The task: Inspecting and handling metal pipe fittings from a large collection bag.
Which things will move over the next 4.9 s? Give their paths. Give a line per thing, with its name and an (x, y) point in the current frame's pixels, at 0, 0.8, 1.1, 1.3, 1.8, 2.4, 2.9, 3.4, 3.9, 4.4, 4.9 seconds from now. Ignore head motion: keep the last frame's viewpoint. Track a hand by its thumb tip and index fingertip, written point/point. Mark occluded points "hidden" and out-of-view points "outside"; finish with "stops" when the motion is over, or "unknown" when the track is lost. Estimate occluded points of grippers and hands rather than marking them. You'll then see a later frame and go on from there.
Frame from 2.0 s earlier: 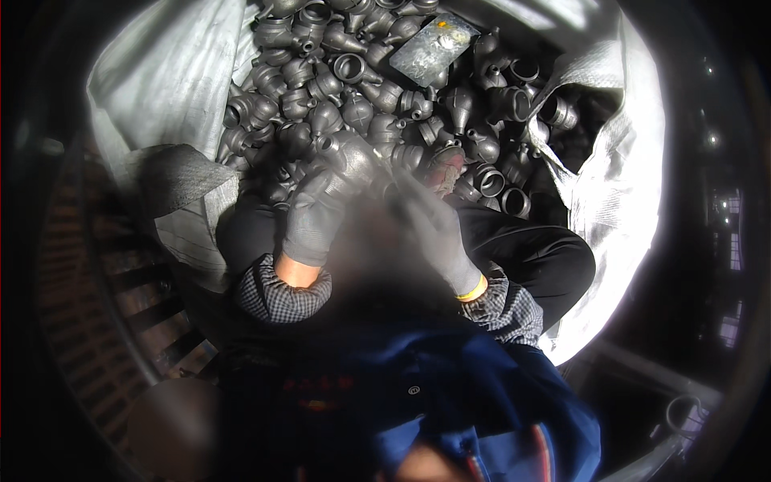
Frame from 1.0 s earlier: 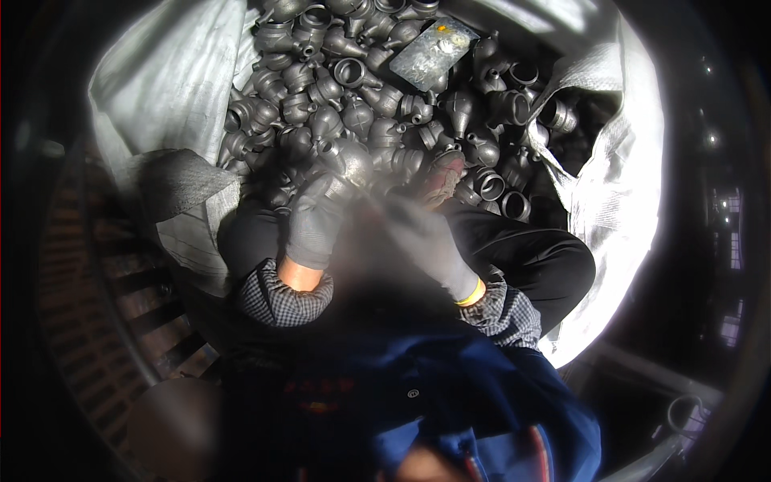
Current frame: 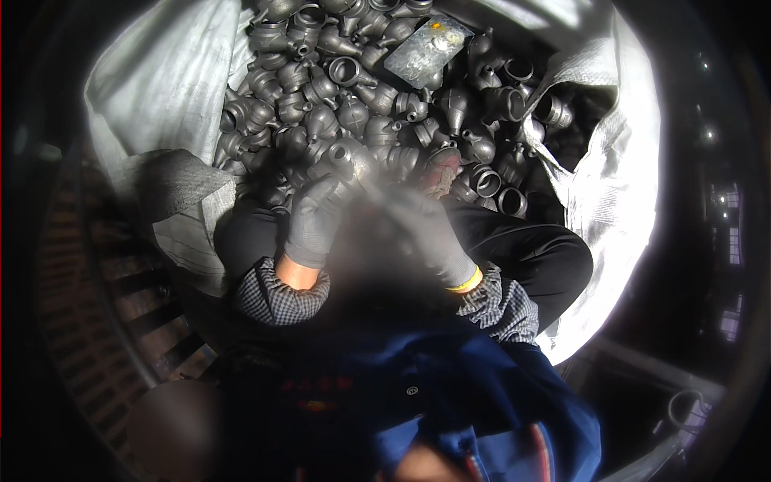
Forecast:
gray metal pipe fitting: (345, 165) (343, 168) (341, 170) (342, 171) (344, 174) (345, 175) (346, 175) (345, 176) stops
thin metal scraping tool: (371, 192) (368, 192) (378, 191) (374, 186) (381, 191) (382, 195) (380, 194) (383, 195) (387, 189) (386, 189) (391, 196)
right hand: (391, 207)/(378, 194) (391, 224)/(377, 189) (403, 219)/(390, 195) stops

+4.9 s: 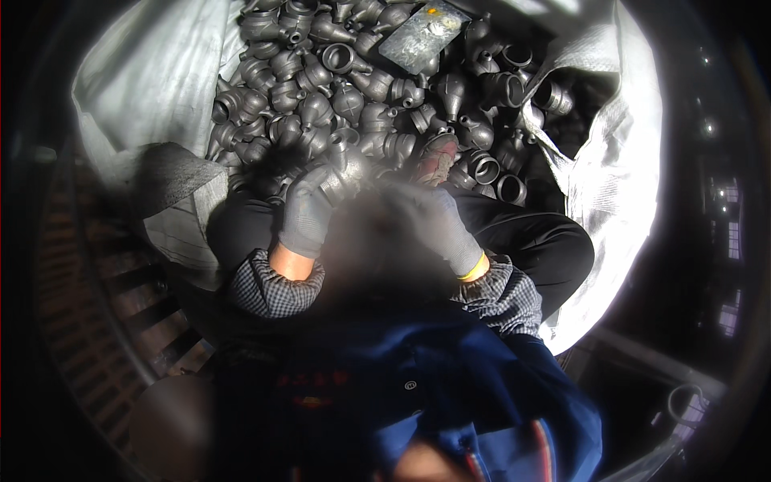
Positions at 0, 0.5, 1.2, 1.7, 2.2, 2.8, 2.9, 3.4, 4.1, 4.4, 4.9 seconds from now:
gray metal pipe fitting: (341, 169) (341, 169) (353, 170) (353, 169) (355, 168) (339, 158) (341, 157) (361, 160) (295, 150) (41, 285) hidden
thin metal scraping tool: (387, 183) (410, 156) hidden hidden hidden hidden hidden (430, 156) (422, 156) (389, 174) (381, 196)
left hand: (325, 167)/(343, 160) (327, 169)/(342, 161) (329, 175)/(350, 163) (340, 179)/(352, 164) (335, 177)/(350, 164) (309, 156)/(321, 148) (311, 154)/(322, 146) (360, 181)/(364, 152) (266, 178)/(267, 145) (55, 307)/(38, 274) (82, 325)/(84, 318)
right hand: (397, 202)/(385, 183) (397, 186)/(391, 175) (368, 188)/(377, 165) (366, 191)/(376, 166) (368, 190)/(375, 167) (376, 202)/(368, 187) (379, 200)/(371, 183) (398, 186)/(388, 166) (410, 188)/(399, 171) (393, 196)/(379, 189) (381, 211)/(368, 203)

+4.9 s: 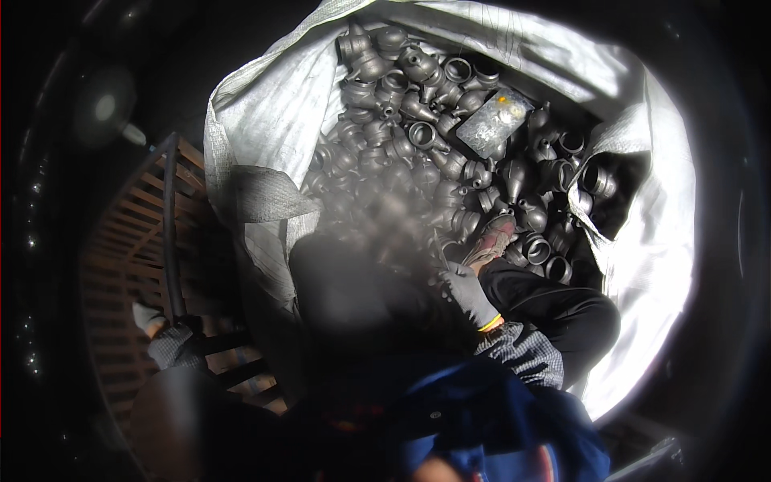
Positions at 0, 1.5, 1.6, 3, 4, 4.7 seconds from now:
gray metal pipe fitting: hidden (409, 181) (427, 198) (417, 219) (420, 219) (431, 222)
thin metal scraping tool: (442, 259) (483, 222) (486, 216) (437, 235) (448, 230) (483, 231)
left hand: (135, 286)/(139, 282) (398, 175)/(408, 170) (410, 200)/(423, 194) (411, 232)/(418, 220) (416, 233)/(419, 224) (422, 241)/(428, 230)
right hand: (440, 272)/(430, 264) (456, 243)/(448, 237) (458, 236)/(454, 227) (451, 264)/(444, 236) (455, 260)/(454, 242) (470, 244)/(467, 235)

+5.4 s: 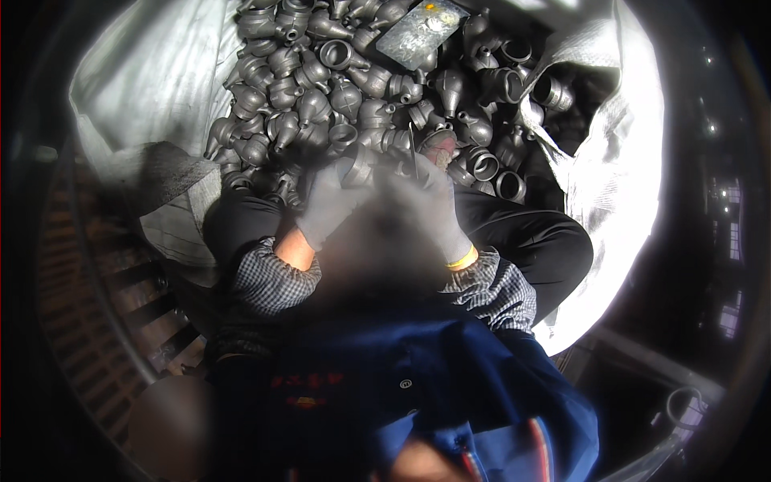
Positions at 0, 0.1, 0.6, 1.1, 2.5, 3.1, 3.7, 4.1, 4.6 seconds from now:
gray metal pipe fitting: (367, 170) (369, 169) (379, 168) (382, 159) (371, 155) (362, 159) (354, 161) (354, 162) (344, 168)
thin metal scraping tool: (412, 148) (408, 148) (446, 147) (461, 151) (447, 149) (442, 159) (428, 150) (421, 152) (402, 167)
left hand: (374, 190)/(369, 178) (372, 190)/(368, 177) (376, 194)/(386, 161) (327, 149)/(340, 143) (323, 156)/(328, 136) (319, 146)/(325, 134) (309, 131)/(321, 127) (315, 134)/(328, 136) (313, 134)/(316, 125)
right hand: (390, 182)/(395, 152) (387, 184)/(392, 158) (412, 164)/(412, 163) (432, 155)/(422, 149) (412, 168)/(407, 159) (407, 174)/(404, 158) (408, 165)/(394, 169) (395, 180)/(391, 190) (399, 178)/(375, 204)

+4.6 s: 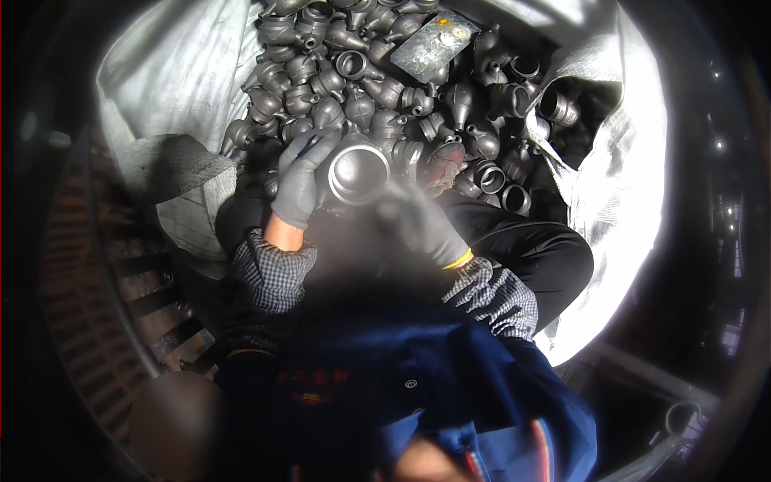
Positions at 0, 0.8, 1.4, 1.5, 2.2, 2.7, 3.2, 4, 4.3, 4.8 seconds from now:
gray metal pipe fitting: (358, 172) (116, 325) hidden hidden hidden hidden hidden hidden hidden hidden
gray metal pipe fitting: hidden hidden hidden hidden (264, 114) (272, 80) (270, 94) (363, 143) (355, 152) (352, 166)
thin metal scraping tool: (412, 175) (397, 193) (403, 186) (403, 187) (394, 204) (394, 205) (391, 202) hidden hidden hidden
left hand: (329, 138)/(332, 130) (97, 335)/(92, 336) (295, 88)/(291, 81) (279, 97)/(275, 97) (252, 121)/(256, 122) (278, 89)/(260, 67) (260, 92)/(257, 96) (350, 152)/(359, 151) (324, 131)/(347, 124) (339, 132)/(342, 106)
right hand: (409, 185)/(384, 210) (390, 211)/(376, 207) (399, 206)/(385, 202) (399, 208)/(386, 203) (387, 223)/(379, 223) (388, 225)/(380, 225) (386, 223)/(378, 218) (375, 185)/(386, 159) (376, 201)/(379, 197) (380, 198)/(373, 191)

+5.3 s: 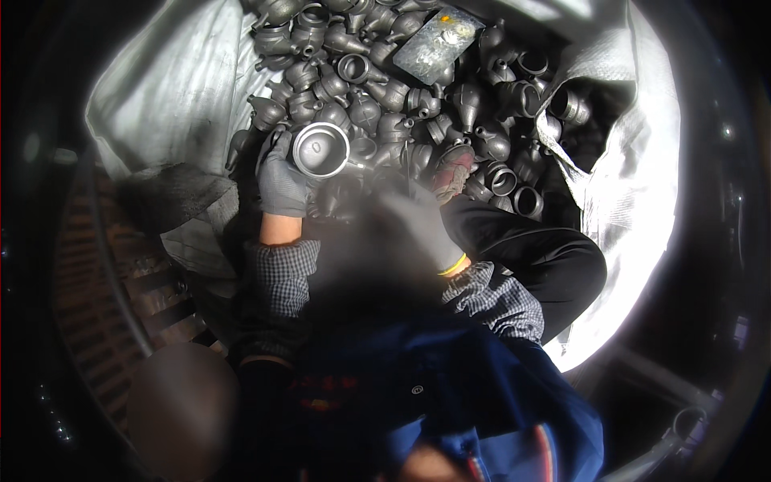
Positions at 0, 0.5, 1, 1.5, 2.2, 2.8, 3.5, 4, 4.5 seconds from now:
gray metal pipe fitting: (320, 151) (346, 157) (342, 163) (343, 163) (358, 177) (351, 160) (368, 168) (366, 170) (357, 173)
thin metal scraping tool: hidden (379, 183) (367, 192) hidden hidden (380, 186) (432, 170) (429, 172) hidden
left hand: (286, 133)/(288, 122) (319, 146)/(334, 138) (329, 152)/(339, 139) (315, 145)/(335, 137) (328, 150)/(359, 150) (318, 141)/(335, 131) (335, 152)/(337, 138) (334, 149)/(339, 135) (331, 137)/(334, 131)
right hand: (382, 194)/(378, 182) (393, 191)/(388, 175) (378, 213)/(380, 184) (383, 208)/(372, 192) (384, 205)/(398, 168) (387, 202)/(384, 186) (409, 194)/(398, 180) (413, 190)/(399, 203) (410, 190)/(398, 203)

